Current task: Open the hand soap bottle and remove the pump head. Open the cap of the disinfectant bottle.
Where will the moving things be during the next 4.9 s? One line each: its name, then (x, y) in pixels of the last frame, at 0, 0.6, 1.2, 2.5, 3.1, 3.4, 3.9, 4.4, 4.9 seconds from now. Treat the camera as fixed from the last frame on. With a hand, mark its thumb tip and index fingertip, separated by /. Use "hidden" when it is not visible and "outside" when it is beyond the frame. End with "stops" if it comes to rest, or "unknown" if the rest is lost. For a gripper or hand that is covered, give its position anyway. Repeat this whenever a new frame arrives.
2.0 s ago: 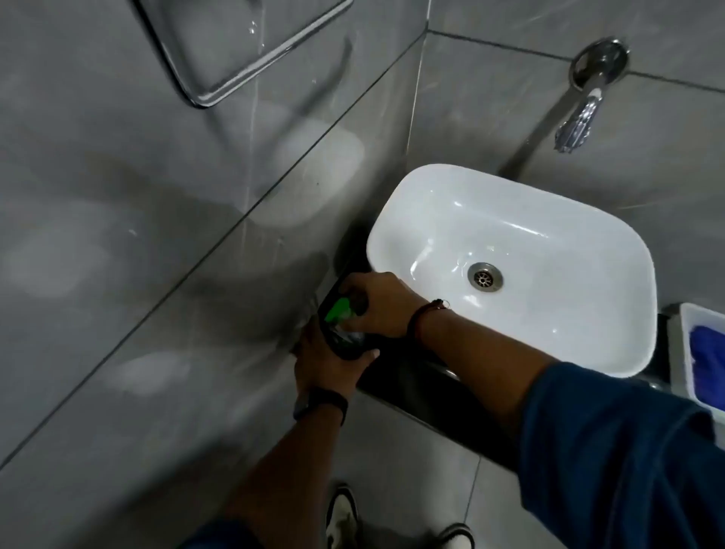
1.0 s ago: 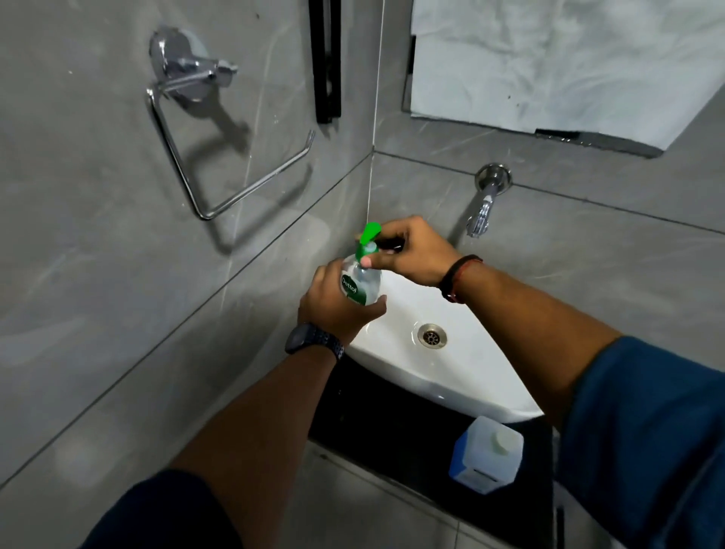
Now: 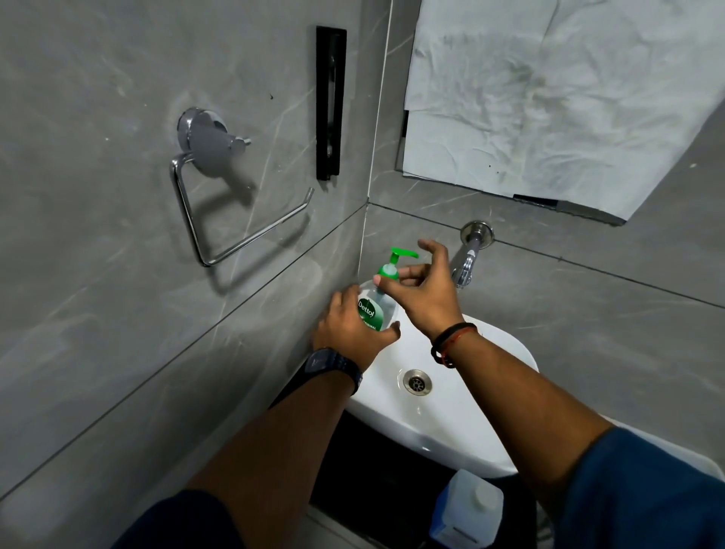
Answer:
clear Dettol hand soap bottle: (374, 311) (377, 304) (378, 299) (297, 356) (288, 418) (285, 417) (283, 427) stops
green pump head with tube: (391, 269) (393, 260) (393, 253) (351, 350) (331, 443) (330, 447) (342, 458) stops
white screw cap: (486, 498) (486, 498) (486, 498) (486, 498) (486, 498) (486, 498) (484, 487) (481, 475) (482, 486)
left hand: (397, 327)/(360, 290) (404, 320)/(362, 281) (405, 317)/(362, 277) (327, 373)/(284, 344) (310, 432)/(277, 399) (310, 435)/(268, 396) (325, 427)/(268, 394) outside/(441, 467) outside/(477, 473)
right hand: (377, 281)/(413, 243) (379, 275)/(394, 270) (384, 257)/(391, 251) (340, 359)/(346, 352) (336, 453)/(340, 442) (334, 454)/(340, 442) (352, 406)/(357, 394) (472, 504)/(484, 475) (470, 497)/(494, 502)

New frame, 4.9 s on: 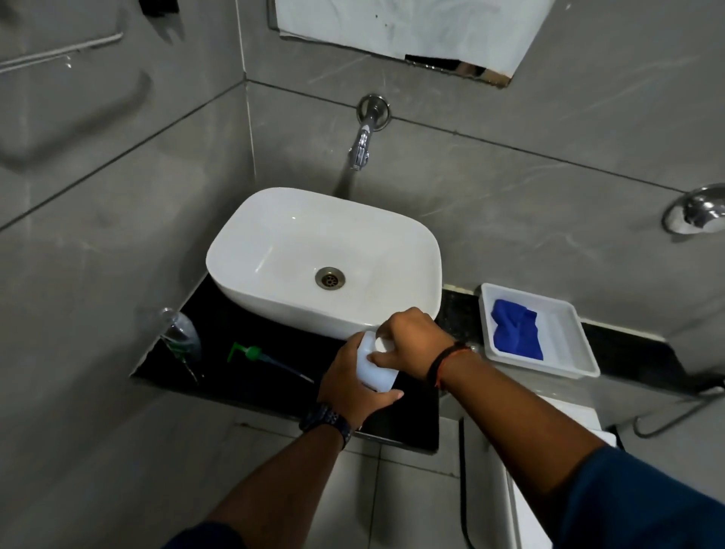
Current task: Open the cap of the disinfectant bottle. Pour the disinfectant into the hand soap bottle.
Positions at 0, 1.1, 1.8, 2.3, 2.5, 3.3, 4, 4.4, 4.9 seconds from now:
rectangular bottle of blue disinfectant: (375, 364) (401, 283) (402, 282) (386, 279) (374, 308) (369, 362) (361, 369) (319, 352) (311, 311)
white screw cap: (384, 343) (416, 241) (409, 237) (430, 223) (424, 291) (399, 390) hidden hidden (400, 388)
left hand: (410, 395)/(380, 335) (433, 303)/(394, 245) (434, 302)/(394, 247) (417, 296)/(381, 248) (401, 322)/(370, 274) (394, 391)/(361, 335) (302, 347)/(269, 336) (198, 345)/(135, 334) (204, 336)/(168, 322)
right hand: (372, 352)/(393, 352) (408, 253)/(394, 238) (400, 250)/(393, 237) (429, 237)/(418, 213) (422, 305)/(417, 280) (397, 394)/(400, 384) (344, 393)/(370, 344) (301, 365)/(334, 331) (292, 324)/(328, 288)

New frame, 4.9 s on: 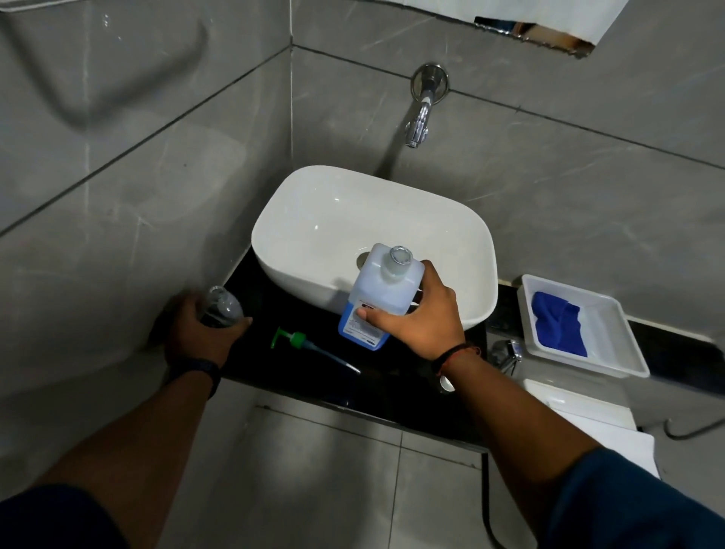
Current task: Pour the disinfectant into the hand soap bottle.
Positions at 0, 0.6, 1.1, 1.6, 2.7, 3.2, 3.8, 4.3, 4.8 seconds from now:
clear Dettol hand soap bottle: (221, 309) (353, 211) (449, 157) (492, 103) (499, 104) (493, 119) stops
rectangular bottle of blue disinfectant: (381, 298) (481, 190) (597, 131) (661, 68) (655, 49) (638, 65) (633, 68) (631, 66) (635, 62)
left hand: (250, 319)/(213, 303) (393, 227)/(338, 182) (502, 178)/(425, 116) (551, 133)/(467, 59) (550, 135)/(475, 56) (548, 149)/(476, 82) stops
right hand: (361, 311)/(396, 274) (456, 198)/(501, 150) (559, 156)/(609, 71) (618, 111)/(682, 5) (632, 102)/outside (617, 116)/(647, 1) (615, 120)/(643, 11) (611, 119)/(636, 9) (620, 114)/(649, 4)

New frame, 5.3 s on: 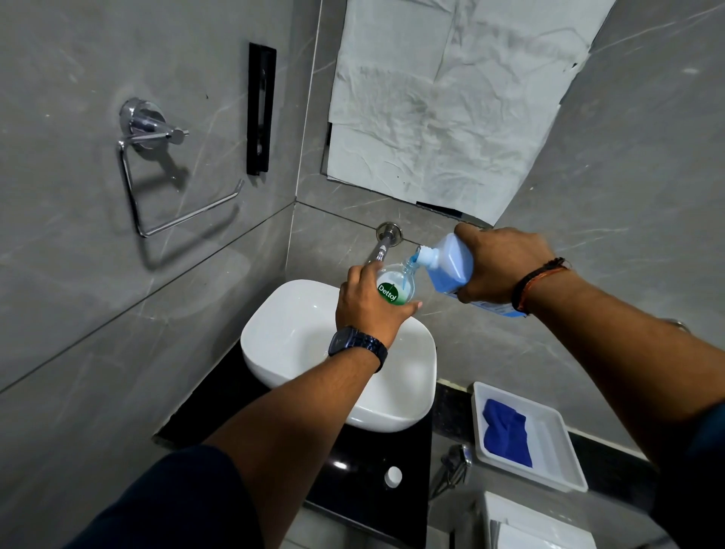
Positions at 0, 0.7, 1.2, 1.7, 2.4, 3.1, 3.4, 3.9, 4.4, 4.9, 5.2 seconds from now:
rectangular bottle of blue disinfectant: (461, 269) (456, 267) (454, 266) (455, 265) (455, 263) (449, 259) (449, 258) (445, 267) stops
right hand: (457, 294)/(464, 246) (453, 291)/(457, 242) (451, 289)/(456, 240) (453, 290)/(457, 240) (453, 287)/(458, 239) (447, 283)/(451, 236) (446, 282)/(449, 235) (444, 291)/(445, 243) stops

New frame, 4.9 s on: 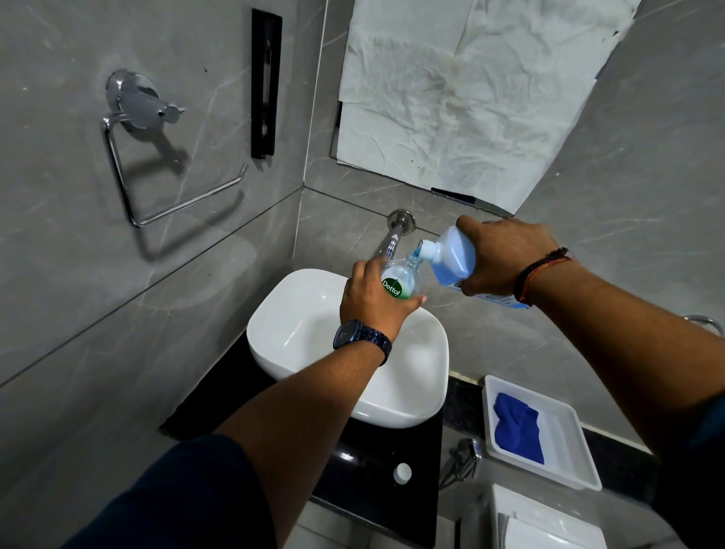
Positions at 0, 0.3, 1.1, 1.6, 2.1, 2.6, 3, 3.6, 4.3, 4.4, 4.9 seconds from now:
clear Dettol hand soap bottle: (398, 283) (397, 282) (395, 281) (393, 278) (388, 273) (387, 274) (386, 274) (385, 275) (383, 275) (383, 275) (365, 271)
rectangular bottle of blue disinfectant: (463, 261) (463, 261) (462, 259) (461, 257) (457, 252) (455, 253) (454, 253) (452, 254) (450, 253) (449, 254) (436, 263)
left hand: (428, 298)/(386, 261) (428, 299)/(387, 263) (427, 297)/(384, 261) (426, 293)/(383, 258) (422, 288)/(378, 254) (419, 289)/(375, 254) (419, 289)/(376, 254) (417, 290)/(374, 254) (414, 288)/(372, 253) (414, 289)/(372, 255) (395, 281)/(352, 255)
right hand: (459, 288)/(461, 233) (459, 288)/(462, 234) (459, 287)/(461, 232) (460, 283)/(464, 233) (455, 277)/(458, 228) (455, 277)/(457, 228) (454, 277)/(455, 227) (452, 278)/(453, 229) (448, 277)/(448, 227) (448, 278)/(448, 229) (412, 265)/(444, 232)

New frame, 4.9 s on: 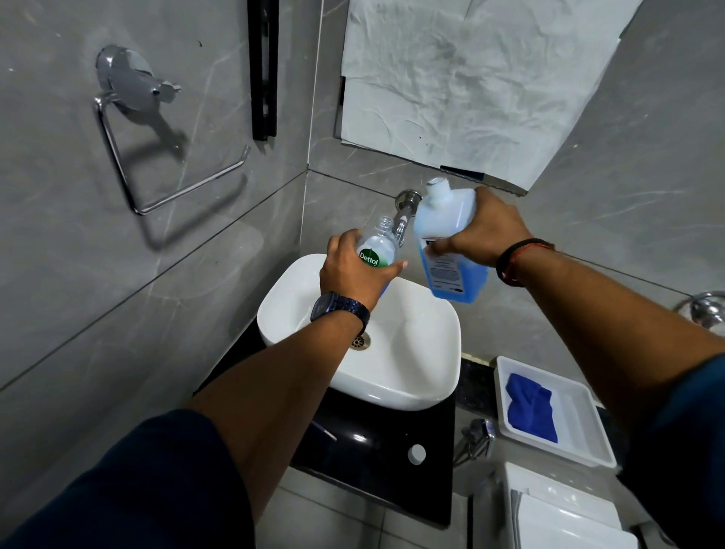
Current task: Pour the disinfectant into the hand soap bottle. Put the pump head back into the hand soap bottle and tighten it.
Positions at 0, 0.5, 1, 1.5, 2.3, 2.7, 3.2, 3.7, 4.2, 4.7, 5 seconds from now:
clear Dettol hand soap bottle: (375, 254) (299, 304) (239, 376) (236, 389) (233, 396) (237, 379) (267, 350) (300, 337) (317, 325) (328, 315) (331, 313)
green pump head with tube: (324, 431) (324, 431) (324, 431) (324, 431) (265, 398) (261, 295) (290, 256) (351, 237) (334, 259) (340, 269) (342, 270)
rectangular bottle of blue disinfectant: (450, 243) (375, 333) (366, 411) (364, 417) stops
left hand: (407, 263)/(361, 237) (326, 312)/(290, 288) (264, 382)/(228, 360) (262, 395)/(232, 376) (259, 408)/(228, 381) (263, 391)/(231, 365) (297, 364)/(263, 330) (333, 349)/(292, 310) (349, 338)/(309, 298) (360, 329)/(321, 285) (362, 326)/(322, 279)
right hand: (424, 247)/(457, 211) (361, 339)/(398, 309) (353, 425)/(382, 391) (355, 424)/(392, 391) (275, 404)/(279, 399) (266, 286)/(276, 277) (298, 243)/(310, 229) (343, 227)/(358, 210) (327, 256)/(337, 238) (337, 267)/(348, 250) (341, 267)/(348, 252)

